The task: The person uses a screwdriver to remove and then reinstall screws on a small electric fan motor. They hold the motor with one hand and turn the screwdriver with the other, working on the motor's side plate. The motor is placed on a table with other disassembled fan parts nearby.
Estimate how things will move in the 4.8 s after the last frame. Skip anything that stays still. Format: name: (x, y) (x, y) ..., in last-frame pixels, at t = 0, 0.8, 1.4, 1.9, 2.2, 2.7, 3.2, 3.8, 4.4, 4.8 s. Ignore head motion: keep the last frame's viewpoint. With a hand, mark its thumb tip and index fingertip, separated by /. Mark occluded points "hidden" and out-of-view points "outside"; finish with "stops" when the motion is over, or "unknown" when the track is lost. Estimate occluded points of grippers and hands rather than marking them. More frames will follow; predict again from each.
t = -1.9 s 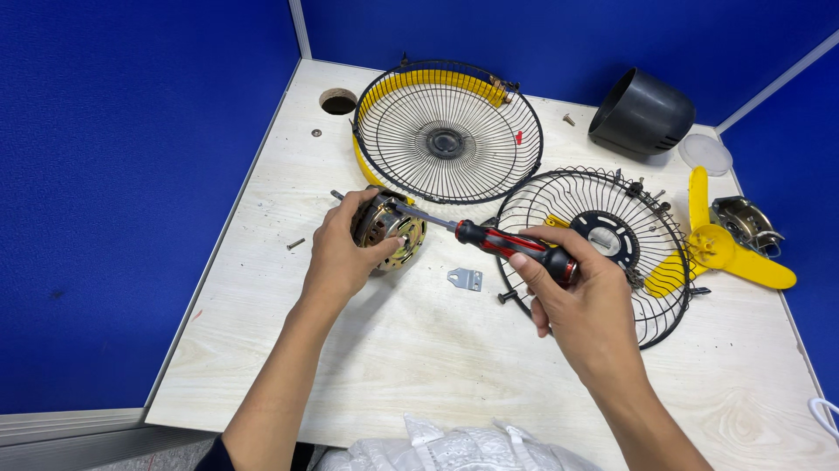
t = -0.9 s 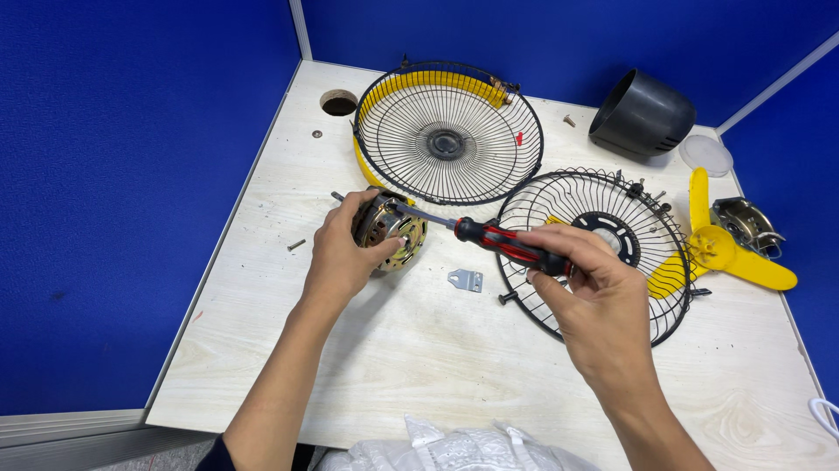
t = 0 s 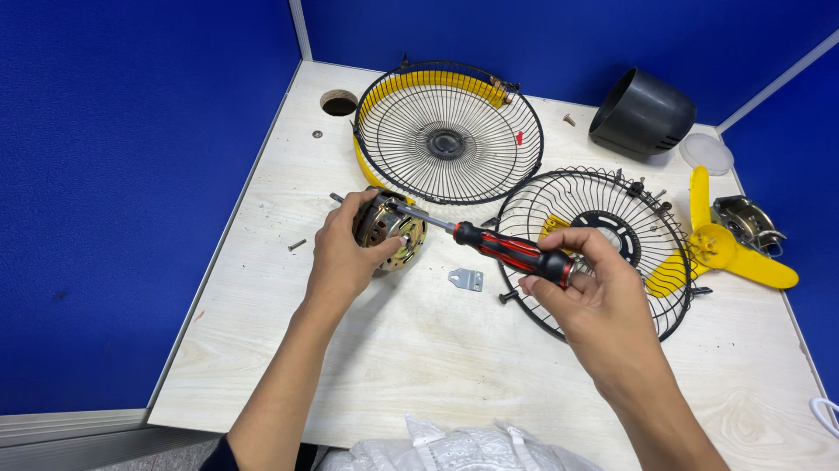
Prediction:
right hand: (523, 282)/(540, 244) (532, 268)/(548, 236) (541, 250)/(540, 230) (565, 240)/(572, 231) (548, 247)/(552, 230) (552, 240)/(545, 271) (524, 273)/(531, 234) (539, 240)/(545, 231) (543, 269)/(563, 237) (554, 240)/(555, 281)

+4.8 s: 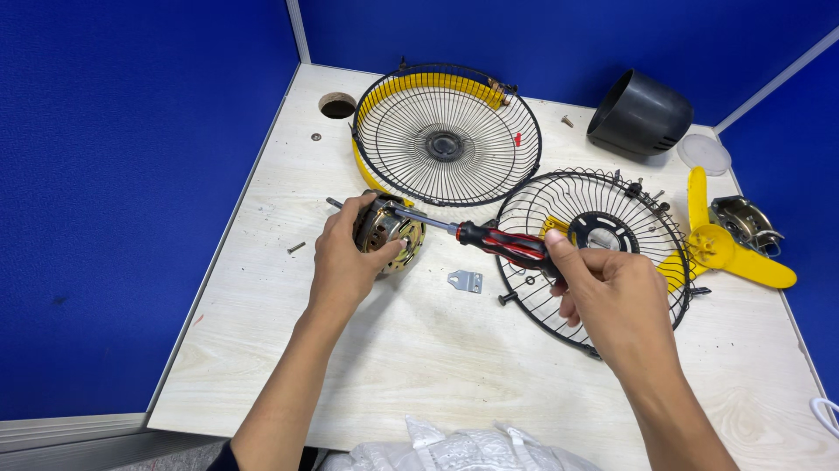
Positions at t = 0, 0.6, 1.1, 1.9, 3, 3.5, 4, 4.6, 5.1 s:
left hand: (403, 246)/(376, 200) (404, 246)/(375, 203) (404, 244)/(373, 199) (405, 247)/(357, 197) (405, 248)/(360, 197) (407, 249)/(343, 207) (406, 247)/(351, 212) stops
right hand: (552, 241)/(554, 281) (545, 267)/(565, 231) (560, 238)/(554, 295) (554, 249)/(547, 254) (562, 236)/(548, 270) (534, 289)/(559, 240) (555, 238)/(548, 247) (556, 250)/(545, 256) (569, 227)/(553, 287)

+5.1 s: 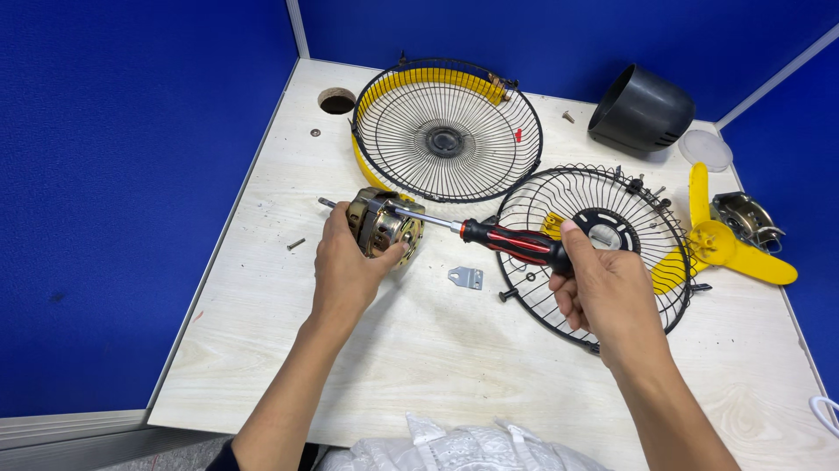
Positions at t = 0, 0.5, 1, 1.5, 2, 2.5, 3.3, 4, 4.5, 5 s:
red and black screwdriver: (489, 235) (488, 235) (486, 238) (487, 237) (485, 245) (478, 254) (474, 250) (469, 257) (465, 258) (507, 222)
right hand: (569, 225)/(553, 284) (537, 263)/(547, 236) (542, 240)/(547, 278) (510, 274)/(543, 243) (522, 274)/(545, 249) (530, 261)/(534, 302) (500, 293)/(525, 259) (486, 290)/(506, 280) (483, 282)/(499, 310) (532, 253)/(538, 282)

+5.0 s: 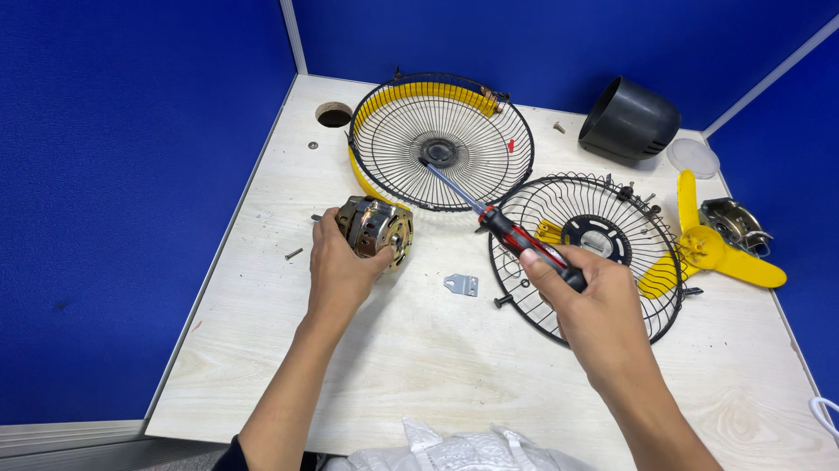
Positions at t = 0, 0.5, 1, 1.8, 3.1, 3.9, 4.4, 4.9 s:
red and black screwdriver: (502, 228) (503, 242) (490, 247) (475, 239) (495, 230) (481, 232) (475, 238) (468, 238)
metal fan motor with shaft: (375, 230) (373, 237) (373, 237) (373, 237) (376, 250) (381, 236) (378, 236) (372, 244)
long metal screw: (294, 253) (292, 255) (291, 257) (441, 271) (457, 264) hidden hidden (447, 263)
left hand: (393, 254)/(336, 212) (297, 235)/(285, 226) (294, 268)/(285, 255) (441, 275)/(442, 273) (402, 243)/(372, 215) (398, 252)/(354, 210) (395, 249)/(349, 220) (393, 279)/(350, 211)
right hand: (527, 257)/(533, 286) (547, 252)/(515, 288) (530, 254)/(524, 295) (446, 252)/(457, 281) (463, 258)/(466, 270) (451, 266)/(457, 270) (445, 275)/(453, 280) (440, 276)/(450, 279)

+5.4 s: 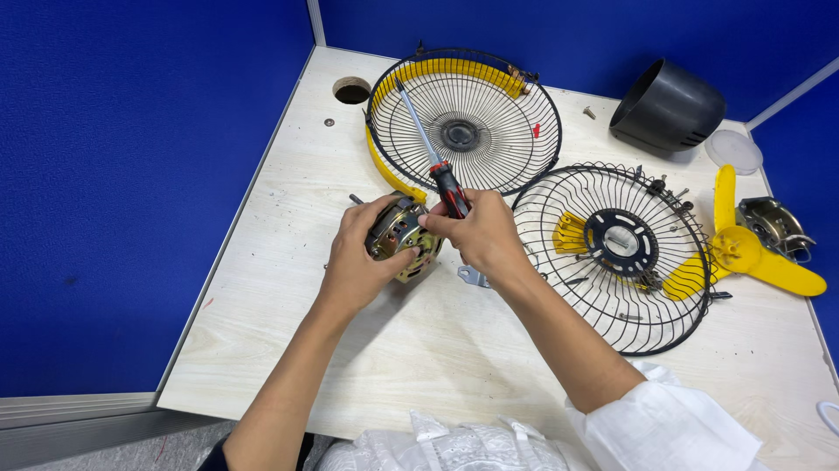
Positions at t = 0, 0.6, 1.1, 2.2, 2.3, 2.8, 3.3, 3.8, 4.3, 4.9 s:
red and black screwdriver: (444, 179) (454, 176) (457, 171) (440, 184) (440, 183) (447, 180) (445, 184) (451, 185) (458, 186) (458, 195)
metal fan motor with shaft: (401, 238) (412, 237) (418, 232) (417, 235) (418, 235) (420, 234) (420, 235) (422, 237) (423, 236) (413, 243)
left hand: (414, 257)/(395, 198) (425, 263)/(413, 200) (432, 267)/(423, 202) (428, 263)/(419, 200) (426, 263)/(419, 199) (426, 268)/(423, 202) (429, 274)/(418, 203) (451, 259)/(419, 203) (445, 263)/(421, 205) (374, 231)/(351, 214)
right hand: (423, 223)/(437, 224) (444, 221)/(457, 226) (445, 216)/(460, 221) (443, 216)/(456, 218) (442, 215)/(459, 217) (437, 218)/(462, 212) (437, 220)/(442, 209) (439, 222)/(441, 211) (439, 218)/(445, 223) (436, 219)/(438, 228)

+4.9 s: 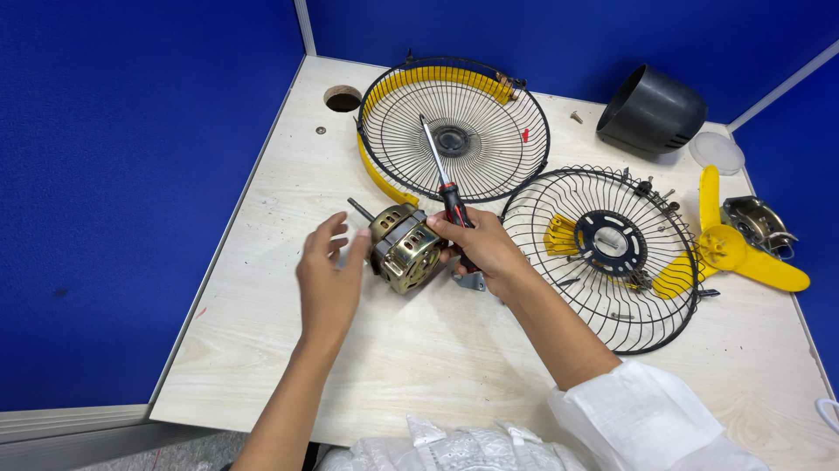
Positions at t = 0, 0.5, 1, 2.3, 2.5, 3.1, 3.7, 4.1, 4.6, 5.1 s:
red and black screwdriver: (451, 199) (445, 204) (457, 208) (418, 204) stops
metal fan motor with shaft: (406, 246) (397, 253) (404, 254) (394, 258) stops
small metal nut: (318, 275) (315, 278) (335, 227) hidden hidden hidden hidden hidden hidden hidden
left hand: (368, 234)/(345, 218) (317, 285)/(309, 274) (336, 233)/(337, 232) (384, 233)/(384, 232) (384, 235)/(383, 235) (383, 233)/(382, 235) (383, 227)/(387, 233) (370, 237)/(377, 240) (374, 239)/(380, 233) (382, 241)/(382, 234)
right hand: (429, 222)/(431, 231) (423, 227)/(428, 236) (433, 233)/(435, 236) (403, 253)/(413, 234) stops

